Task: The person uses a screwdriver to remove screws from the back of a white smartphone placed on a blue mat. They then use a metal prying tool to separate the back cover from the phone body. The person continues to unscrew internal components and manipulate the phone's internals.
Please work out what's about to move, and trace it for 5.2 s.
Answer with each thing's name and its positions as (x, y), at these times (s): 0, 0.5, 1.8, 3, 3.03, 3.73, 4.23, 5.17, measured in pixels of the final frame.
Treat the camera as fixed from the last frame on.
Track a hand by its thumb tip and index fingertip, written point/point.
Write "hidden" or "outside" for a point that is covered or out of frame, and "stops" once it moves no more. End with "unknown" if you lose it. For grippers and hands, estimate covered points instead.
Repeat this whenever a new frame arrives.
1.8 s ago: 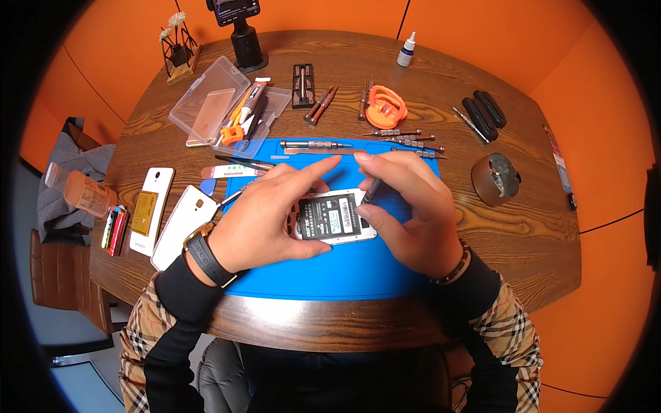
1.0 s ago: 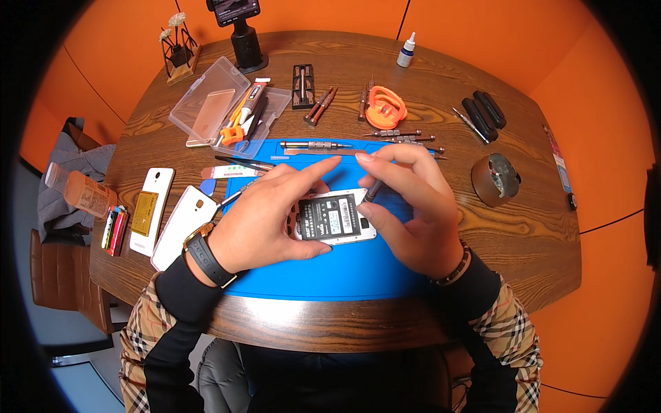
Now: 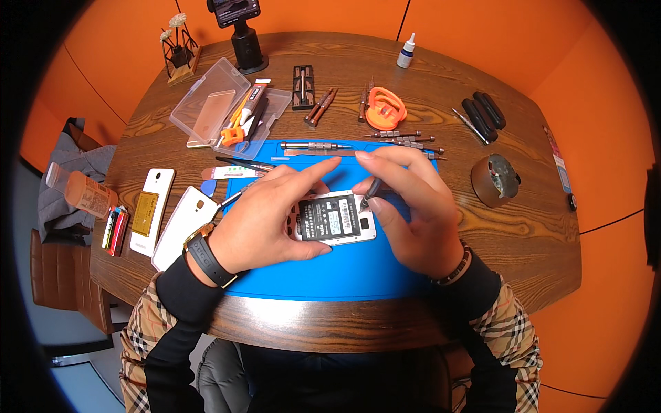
metal precision screwdriver: (373, 189) (374, 188) (399, 168) (421, 154) (421, 154) (425, 152) stops
right hand: (370, 203)/(356, 162) (374, 202)/(360, 158) (391, 169)/(404, 117) (419, 150)/(429, 116) (418, 150)/(428, 115) (423, 145)/(434, 111) (418, 147)/(429, 125) (425, 149)/(433, 122)

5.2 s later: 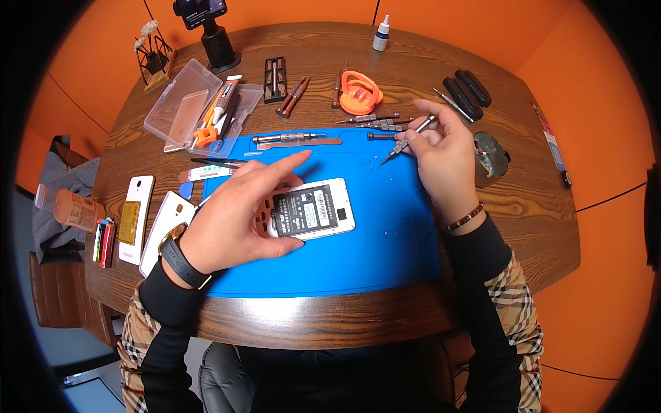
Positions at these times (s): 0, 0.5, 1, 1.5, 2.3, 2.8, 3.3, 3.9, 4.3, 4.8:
metal precision screwdriver: (408, 139) (408, 144) (410, 145) (412, 148) (412, 140) (418, 134) (424, 129) (421, 124) (387, 148) (363, 148)
left hand: (292, 247)/(308, 152) (293, 247)/(308, 152) (292, 247)/(308, 152) (293, 248)/(307, 154) (377, 168)/(371, 151) (379, 160)/(370, 157) (373, 151)/(374, 149) (300, 232)/(300, 152) (293, 247)/(305, 166) (292, 251)/(309, 168)
right hand: (405, 131)/(412, 103) (411, 142)/(409, 107) (413, 143)/(409, 111) (415, 144)/(409, 117) (414, 136)/(411, 114) (423, 129)/(420, 105) (431, 123)/(429, 100) (419, 108)/(439, 78) (369, 147)/(387, 91) (350, 149)/(360, 97)

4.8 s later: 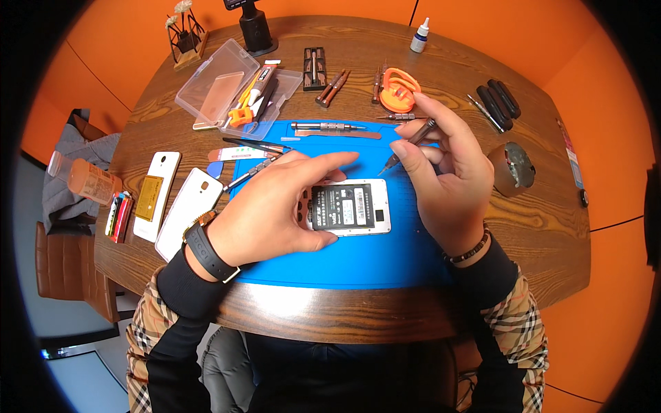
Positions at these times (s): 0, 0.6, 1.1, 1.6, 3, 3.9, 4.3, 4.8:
metal precision screwdriver: (407, 146) (414, 160) (404, 153) (400, 154) stops
right hand: (394, 144)/(408, 94) (403, 161)/(410, 112) (395, 154)/(401, 109) (391, 160)/(391, 114) (388, 164)/(388, 120) (391, 163)/(385, 118) (384, 170)/(390, 116) (387, 171)/(389, 112)

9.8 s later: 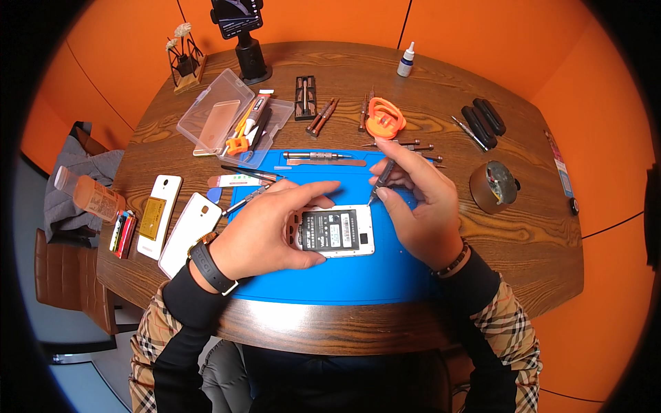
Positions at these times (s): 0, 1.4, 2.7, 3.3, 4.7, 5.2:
metal precision screwdriver: (382, 179) (407, 167) (384, 186) (381, 185) stops
right hand: (378, 197)/(374, 140) (399, 166)/(421, 116) (369, 196)/(373, 147) (375, 198)/(365, 150) (375, 198)/(364, 169) (374, 203)/(366, 160)

